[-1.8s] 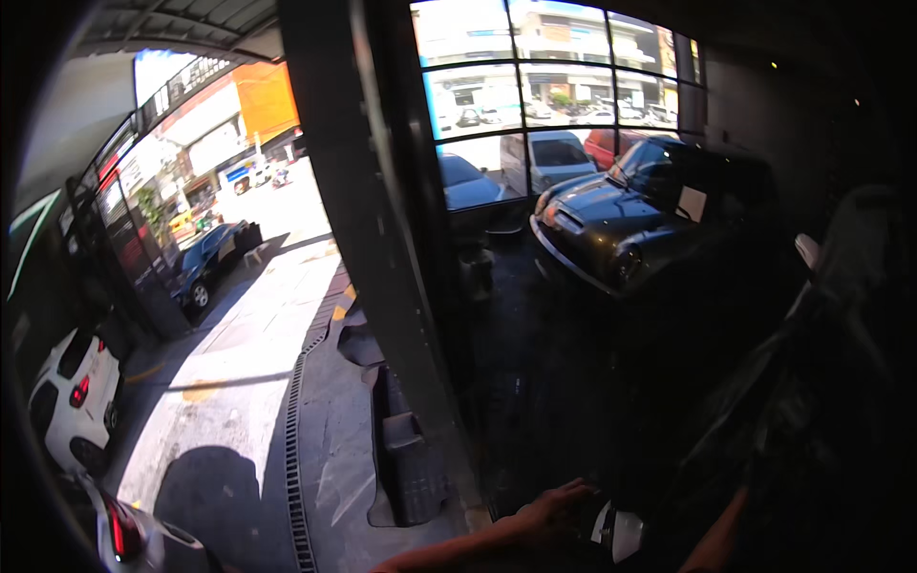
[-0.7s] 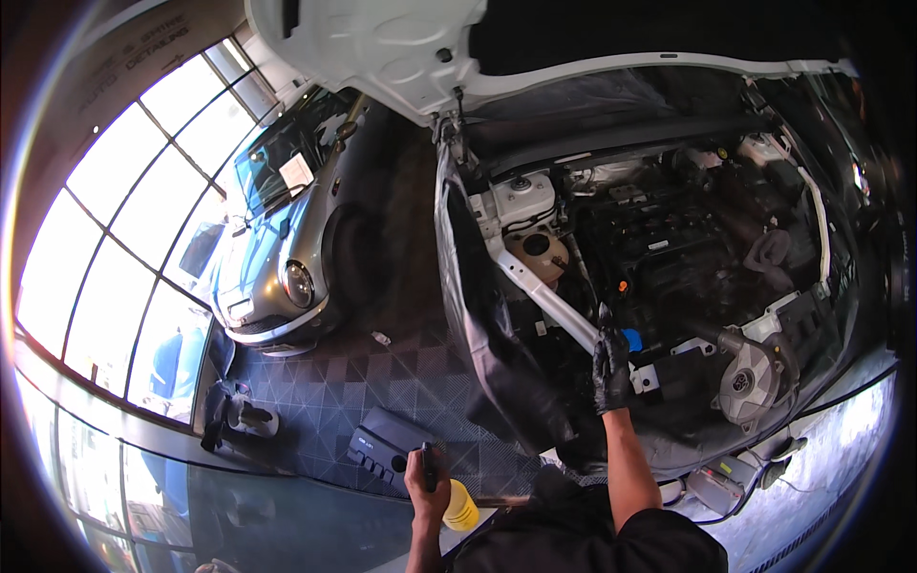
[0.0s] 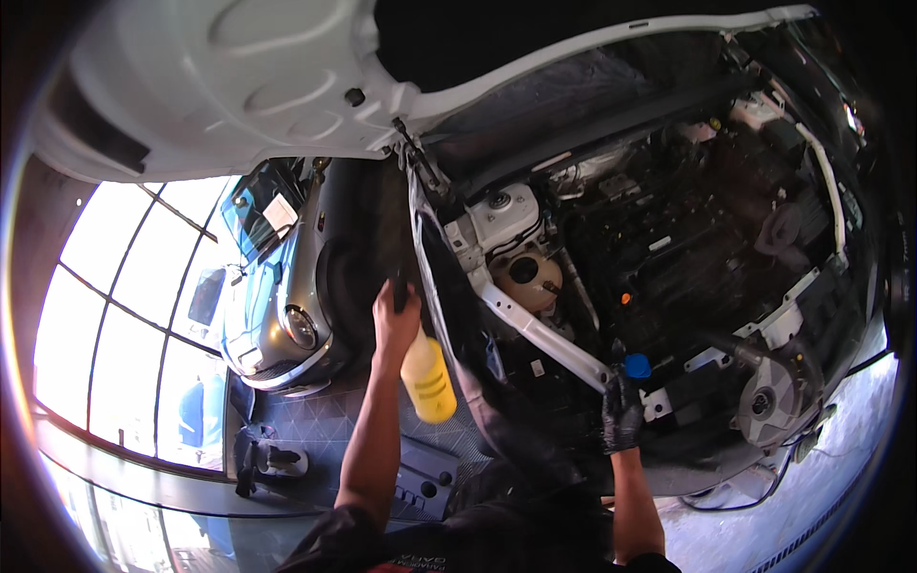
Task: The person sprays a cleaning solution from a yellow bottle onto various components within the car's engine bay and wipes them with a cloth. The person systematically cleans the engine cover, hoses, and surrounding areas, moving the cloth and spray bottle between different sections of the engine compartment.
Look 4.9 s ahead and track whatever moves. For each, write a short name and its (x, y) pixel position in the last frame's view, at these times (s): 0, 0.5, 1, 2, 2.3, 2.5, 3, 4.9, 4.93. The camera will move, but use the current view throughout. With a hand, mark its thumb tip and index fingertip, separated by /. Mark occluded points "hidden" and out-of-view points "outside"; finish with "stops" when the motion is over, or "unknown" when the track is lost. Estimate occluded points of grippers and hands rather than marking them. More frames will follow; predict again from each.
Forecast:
yellow spray bottle: (426, 372) (397, 257) (396, 236) (400, 228) (398, 231) (399, 231) (397, 249) (427, 254) (429, 255)
black detailing brush: (618, 358) (550, 264) (442, 167) hidden hidden hidden hidden (532, 192) (533, 193)
left hand: (410, 295)/(405, 291) (411, 194)/(406, 187) (410, 181)/(410, 183) (412, 185)/(411, 183) (409, 186)/(410, 184) (407, 187)/(409, 185) (416, 212)/(417, 212) (468, 215)/(468, 215) (468, 216)/(469, 215)
right hand: (614, 387)/(617, 371) (570, 296)/(570, 280) (443, 174)/(442, 163) (435, 152)/(432, 151) (431, 151)/(428, 149) (437, 148)/(433, 146) (449, 155)/(445, 153) (539, 177)/(536, 174) (537, 177)/(535, 175)

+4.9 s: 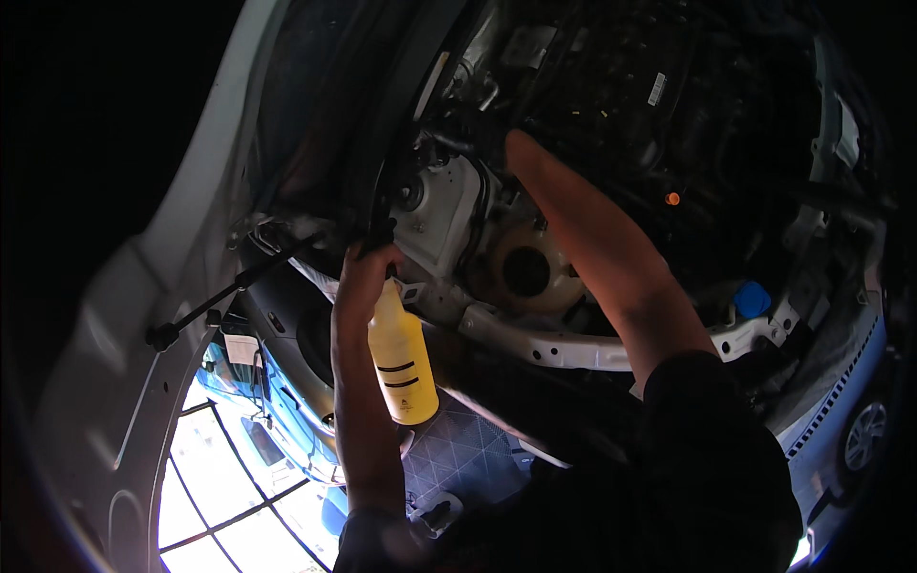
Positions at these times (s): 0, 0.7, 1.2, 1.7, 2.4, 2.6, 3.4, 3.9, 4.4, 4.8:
yellow spray bottle: (400, 354) (429, 390) (434, 395) (432, 390) (436, 389) (436, 389) (430, 386) (424, 387) (412, 403) (416, 400)
black detailing brush: (447, 139) hidden hidden hidden hidden hidden (443, 206) hidden hidden hidden
left hand: (397, 255)/(397, 251) (439, 297)/(434, 286) (441, 293)/(436, 282) (448, 298)/(445, 286) (450, 297)/(441, 273) (445, 296)/(434, 277) (450, 296)/(447, 283) (443, 302)/(447, 291) (450, 326)/(446, 322) (448, 329)/(447, 313)
right hand: (435, 115)/(429, 113) (490, 221)/(483, 217) (487, 179)/(482, 177) (474, 197)/(484, 195) (462, 239)/(459, 235) (466, 218)/(476, 215) (459, 219)/(467, 211) (464, 197)/(456, 184) (495, 269)/(480, 245) (464, 289)/(467, 286)

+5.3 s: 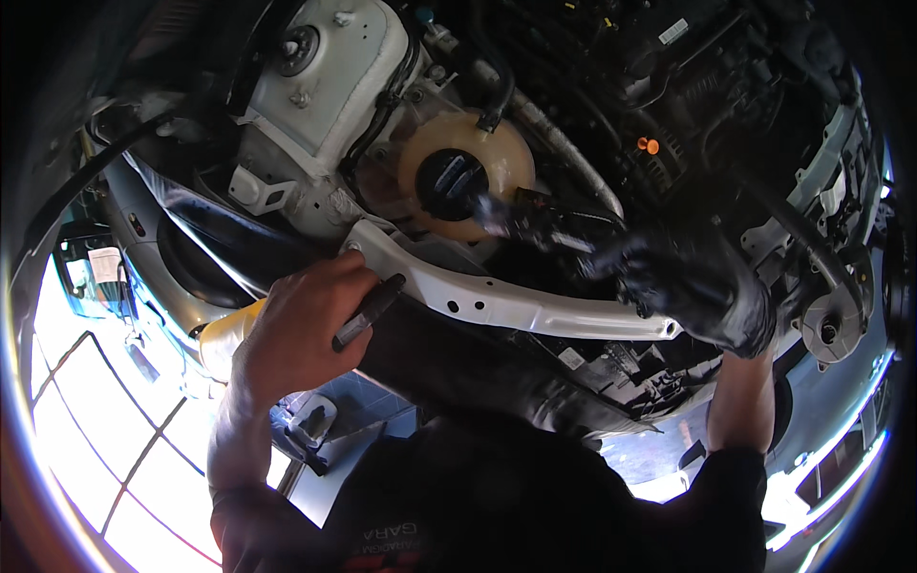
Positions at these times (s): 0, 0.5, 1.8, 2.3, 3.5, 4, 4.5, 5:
yellow spray bottle: (229, 338) (234, 329) (303, 368) (327, 383) (565, 427) (564, 352) (569, 372) (567, 381)
black detailing brush: (542, 229) hidden hidden hidden (673, 167) (634, 118) (499, 80) (591, 96)
left hand: (358, 336)/(370, 288) (374, 313)/(377, 272) (360, 298)/(360, 271) (377, 292)/(383, 259) (565, 290)/(540, 268) (555, 186)/(517, 188) (530, 237)/(516, 226) (515, 252)/(506, 233)
right hand: (639, 292)/(609, 265) (536, 260)/(514, 230) (537, 238)/(531, 233) (534, 224)/(525, 222) (700, 217)/(694, 184) (661, 149)/(646, 122) (511, 110)/(499, 92) (612, 116)/(597, 88)

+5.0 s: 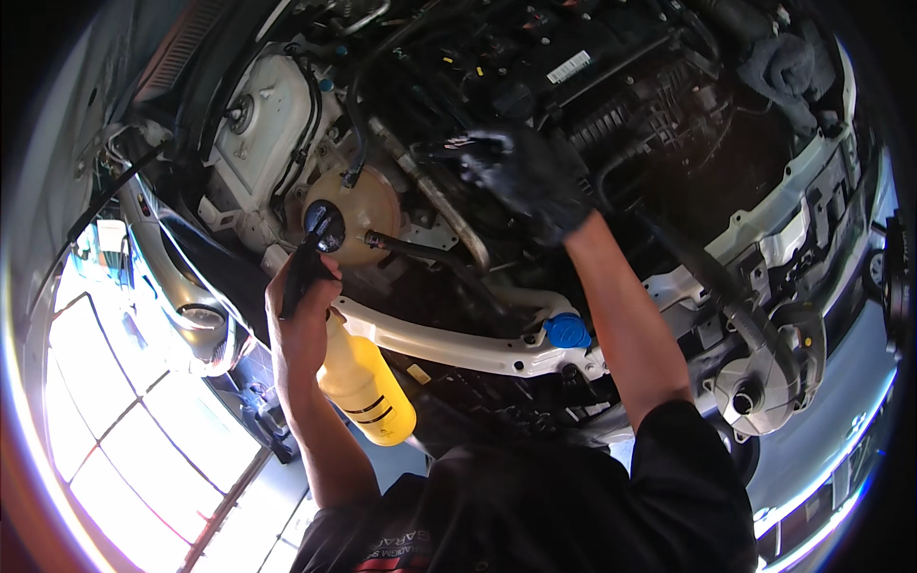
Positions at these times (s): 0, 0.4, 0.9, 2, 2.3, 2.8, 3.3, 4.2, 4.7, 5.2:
yellow spray bottle: (364, 381) (369, 381) (364, 378) (369, 378) (361, 380) (359, 384) (367, 381) (385, 377) (379, 378) (381, 383)
black detailing brush: (441, 149) hidden hidden hidden (393, 144) hidden hidden hidden hidden (500, 161)
left hand: (331, 281)/(332, 267) (332, 280)/(335, 265) (329, 280)/(332, 266) (333, 279)/(338, 264) (333, 279)/(336, 269) (328, 280)/(333, 267) (326, 278)/(331, 265) (379, 249)/(366, 230) (363, 266)/(355, 250) (369, 266)/(358, 249)
right hand: (459, 166)/(453, 140) (403, 142)/(407, 127) (390, 139)/(394, 123) (381, 167)/(373, 157) (405, 179)/(395, 163) (377, 134)/(368, 115) (366, 152)/(359, 136) (397, 221)/(393, 208) (370, 145)/(364, 122) (601, 198)/(605, 167)

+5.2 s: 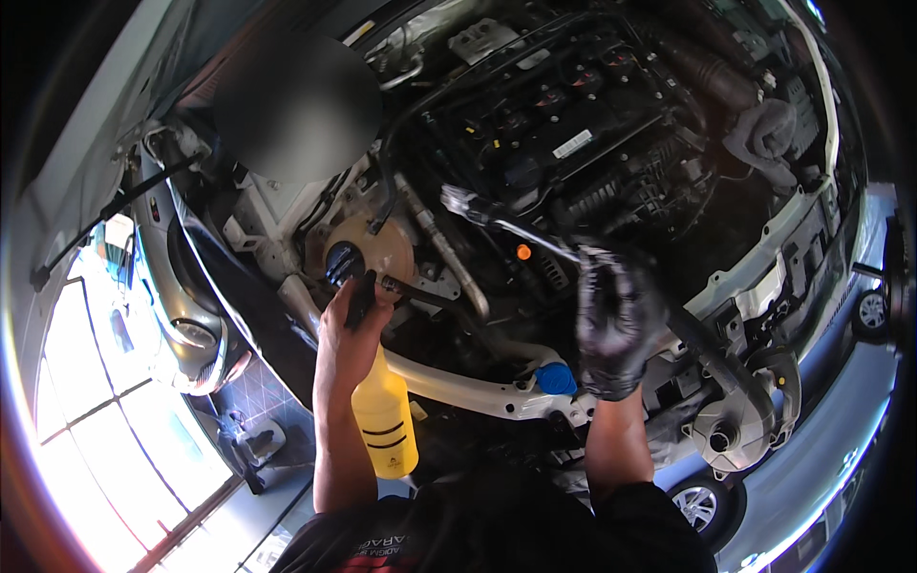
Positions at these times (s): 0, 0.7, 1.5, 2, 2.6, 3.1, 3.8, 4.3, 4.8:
yellow spray bottle: (383, 411) (383, 434) (396, 525) (416, 534) (412, 549) (386, 549) (338, 528) (328, 520) (366, 512)
black detailing brush: (513, 226) (569, 133) hidden hidden hidden hidden hidden hidden hidden
gray corded air blower: (738, 423) (738, 423) (738, 423) (738, 423) (705, 511) (366, 458) (229, 423) (215, 434) (349, 391)
left hand: (385, 304)/(375, 288) (382, 351)/(379, 319) (359, 470)/(358, 459) (390, 498)/(385, 485) (364, 521)/(353, 512) (351, 515)/(343, 507) (292, 484)/(288, 476) (284, 476)/(281, 463) (287, 460)/(300, 431)
right hand: (590, 261)/(595, 236) (613, 182)/(608, 165) (507, 466)/(491, 436) (803, 369)/(818, 350) (785, 500)/(810, 418) (204, 330)/(205, 230) (111, 320)/(116, 258) (98, 330)/(108, 260) (195, 279)/(213, 264)

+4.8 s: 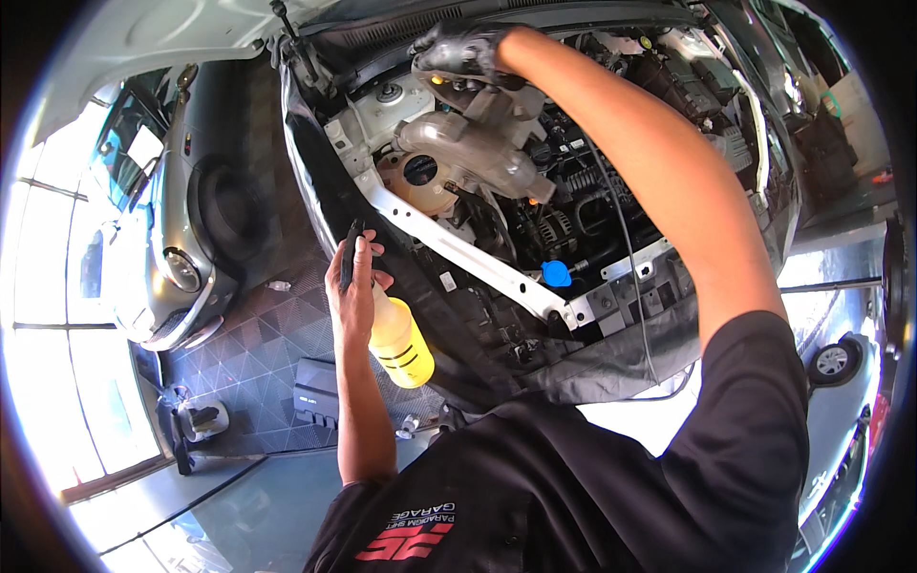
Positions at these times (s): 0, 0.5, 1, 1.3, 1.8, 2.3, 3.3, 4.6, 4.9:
yellow spray bottle: (398, 338) (414, 337) (426, 339) (422, 341) (417, 343) (425, 341) (460, 360) (483, 370) (483, 369)
gray corded air blower: (480, 146) (511, 127) (552, 169) (560, 206) (560, 218) (632, 225) (622, 238) (626, 218) (644, 200)
left hand: (363, 239)/(373, 235) (388, 235)/(386, 230) (403, 231)/(402, 234) (401, 234)/(399, 238) (397, 230)/(397, 238) (477, 244)/(466, 244) (523, 289)/(511, 289) (502, 302)/(489, 304) (510, 305)/(499, 305)
right hand: (428, 70)/(427, 77) (451, 41)/(446, 44) (499, 87)/(486, 83) (488, 139)/(471, 130) (497, 164)/(486, 160) (597, 163)/(582, 141) (586, 200)/(571, 192) (582, 179)/(561, 173) (614, 161)/(589, 157)

